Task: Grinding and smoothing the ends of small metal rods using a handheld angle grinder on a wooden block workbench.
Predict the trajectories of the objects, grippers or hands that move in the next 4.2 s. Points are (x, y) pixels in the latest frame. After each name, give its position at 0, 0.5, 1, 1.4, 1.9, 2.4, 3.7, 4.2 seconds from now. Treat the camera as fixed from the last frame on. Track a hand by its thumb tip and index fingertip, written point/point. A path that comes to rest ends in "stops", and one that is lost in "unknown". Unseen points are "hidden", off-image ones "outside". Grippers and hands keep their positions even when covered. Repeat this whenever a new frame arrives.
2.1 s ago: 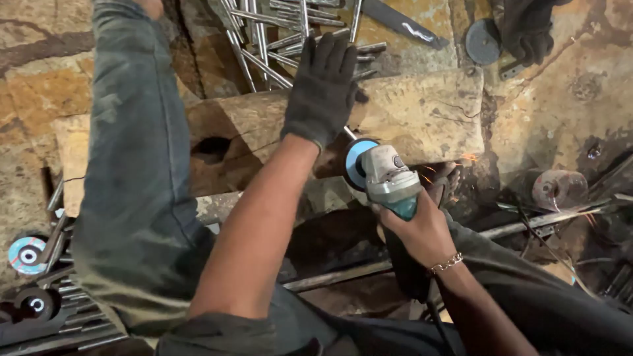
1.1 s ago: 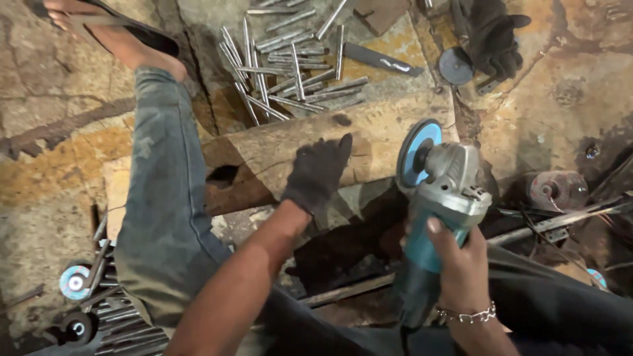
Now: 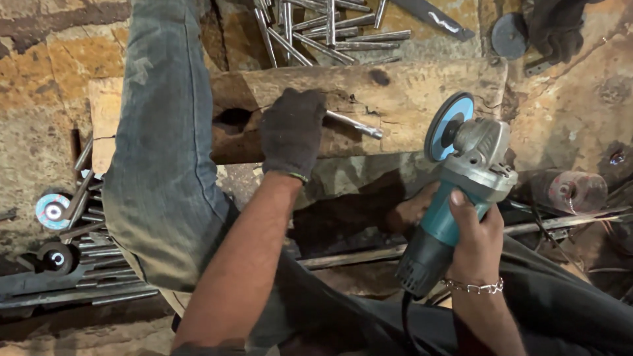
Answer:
teal angle grinder with blue disc: (453, 203) (446, 193) (443, 195) (433, 189) (420, 181) (417, 178) (421, 179) (420, 184)
shiny metal rod: (345, 121) (351, 108) (344, 116) (340, 124) (334, 117) (340, 101) (352, 97) (369, 94)
left hand: (323, 105)/(321, 106) (341, 90)/(335, 57) (346, 92)/(352, 54) (335, 105)/(333, 67) (335, 101)/(327, 63) (352, 74)/(339, 39) (362, 67)/(357, 19) (377, 41)/outside
right hand: (456, 195)/(452, 183) (442, 182)/(440, 174) (435, 183)/(438, 175) (419, 174)/(431, 169) (395, 175)/(423, 158) (393, 177)/(424, 157) (397, 178)/(432, 161) (400, 186)/(432, 166)

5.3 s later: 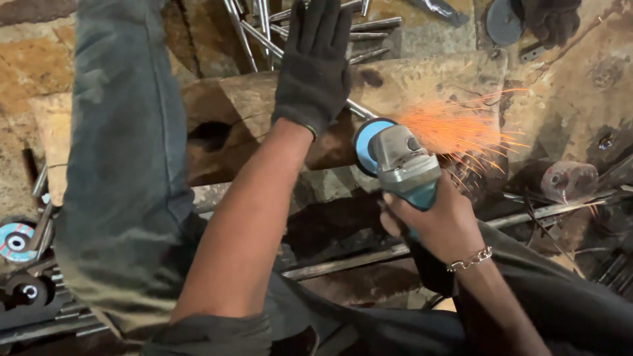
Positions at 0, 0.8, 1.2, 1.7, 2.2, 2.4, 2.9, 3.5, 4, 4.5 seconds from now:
teal angle grinder with blue disc: (415, 194) (422, 195) (410, 193) (416, 187) (423, 182) (423, 194) (413, 194) (401, 193) (409, 182) (417, 182)
shiny metal rod: (345, 101) (326, 123) (325, 119) (342, 99) (360, 90) (354, 93) (320, 119) (320, 105) (340, 91) (359, 83)
left hand: (347, 65)/(345, 6) (315, 105)/(316, 54) (319, 106)/(318, 58) (353, 66)/(346, 18) (379, 45)/outside (363, 45)/outside (311, 103)/(316, 58) (326, 94)/(333, 54) (353, 56)/(344, 18) (380, 28)/(360, 5)
right hand: (391, 199)/(425, 177) (395, 192)/(423, 170) (388, 190)/(407, 171) (397, 186)/(414, 168) (398, 182)/(422, 162) (400, 198)/(431, 171) (393, 188)/(408, 172) (382, 188)/(396, 179) (390, 179)/(406, 169) (396, 180)/(423, 168)

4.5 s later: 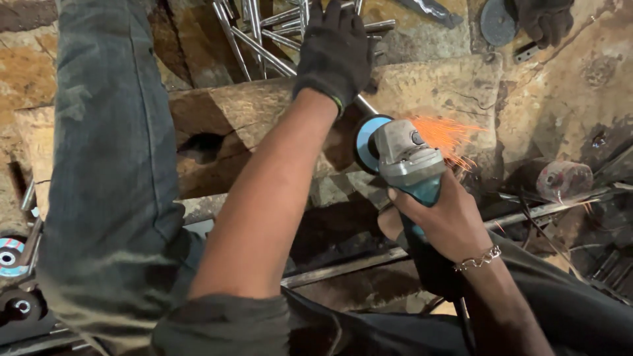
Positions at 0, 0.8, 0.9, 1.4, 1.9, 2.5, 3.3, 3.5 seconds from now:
teal angle grinder with blue disc: (417, 194) (401, 208) (397, 207) (399, 206) (432, 220) (510, 266) (479, 276) (484, 271)
shiny metal rod: (354, 95) (312, 134) (313, 130) (328, 113) (340, 120) (324, 123) (333, 139) (338, 116)
left hand: (372, 41)/(351, 18) (303, 129)/(308, 86) (306, 125)/(311, 81) (336, 87)/(334, 49) (344, 89)/(336, 48) (354, 141)/(355, 133) (329, 149)/(325, 149) (330, 147)/(346, 126)
right hand: (395, 193)/(422, 178) (381, 204)/(396, 185) (377, 203)/(394, 186) (377, 205)/(404, 186) (413, 218)/(424, 204) (569, 282)/(479, 229) (523, 304)/(439, 237) (526, 299)/(443, 240)

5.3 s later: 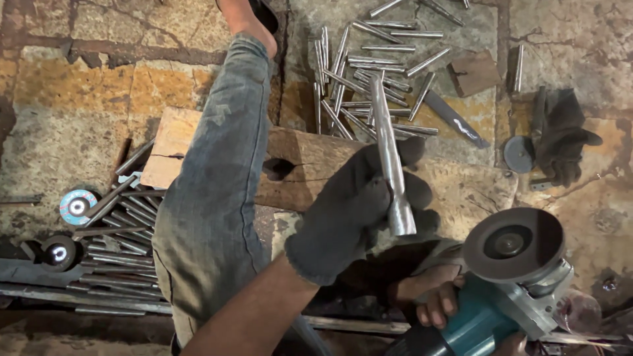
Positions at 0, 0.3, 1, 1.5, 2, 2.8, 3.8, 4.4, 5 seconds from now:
teal angle grinder with blue disc: hidden hidden (495, 309) (496, 310) (495, 312) (499, 316) (497, 314) (464, 270) (441, 249)
shiny metal rod: (392, 156) (389, 158) (393, 169) (406, 178) (414, 191) (428, 216) (386, 166) (375, 182) (372, 178)
left hand: (380, 188)/(410, 154) (387, 192)/(408, 155) (398, 207)/(421, 166) (411, 239)/(431, 185) (415, 266)/(436, 191) (431, 288)/(442, 229) (382, 188)/(388, 152) (363, 182)/(376, 169) (374, 160)/(371, 131)

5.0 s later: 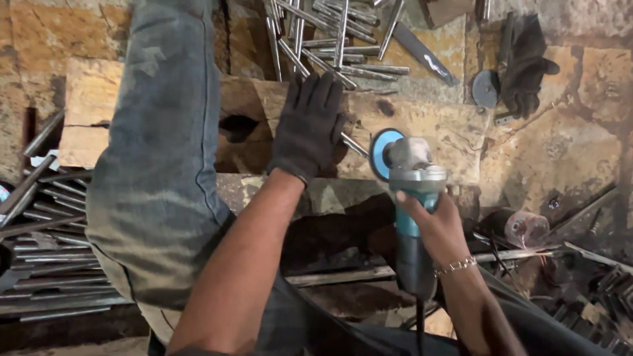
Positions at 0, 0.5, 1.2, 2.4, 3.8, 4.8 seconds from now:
teal angle grinder with blue disc: (414, 206) (400, 204) (405, 212) (396, 219) (419, 225) (432, 223)
shiny metal rod: (341, 135) (341, 120) (342, 122) (363, 129) (369, 119) (342, 150)
left hand: (342, 114)/(337, 78) (355, 100)/(348, 64) (350, 100)/(356, 63) (383, 83)/(395, 52) (372, 84)/(371, 57) (331, 131)/(322, 129)
right hand: (402, 194)/(408, 189) (383, 201)/(400, 189) (387, 210)/(403, 197) (378, 222)/(400, 203) (402, 217)/(416, 206) (421, 210)/(429, 206)

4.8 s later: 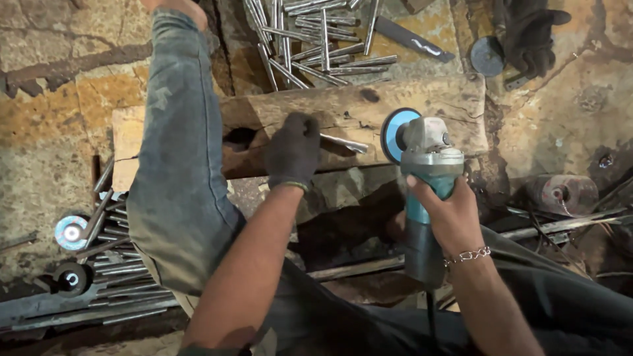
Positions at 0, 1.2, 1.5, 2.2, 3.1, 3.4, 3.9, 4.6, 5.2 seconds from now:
teal angle grinder with blue disc: (428, 194) (404, 201) (399, 197) (399, 177) (410, 187) (404, 182) (416, 189) (404, 192) (398, 183)
shiny metal rod: (332, 139) (317, 150) (320, 139) (332, 114) (327, 130) (333, 116) (344, 110) (320, 137) (330, 116)
left hand: (317, 123)/(310, 124) (324, 140)/(313, 106) (329, 123)/(314, 88) (344, 71)/(329, 39) (333, 111)/(332, 69) (344, 79)/(341, 37) (351, 63)/(353, 22) (328, 136)/(328, 94) (345, 91)/(340, 47)
right hand: (412, 182)/(425, 178) (380, 194)/(407, 182) (375, 198)/(406, 176) (376, 180)/(413, 155) (387, 185)/(423, 174) (381, 185)/(418, 162) (393, 192)/(428, 177) (378, 191)/(406, 168) (375, 189)/(412, 174)

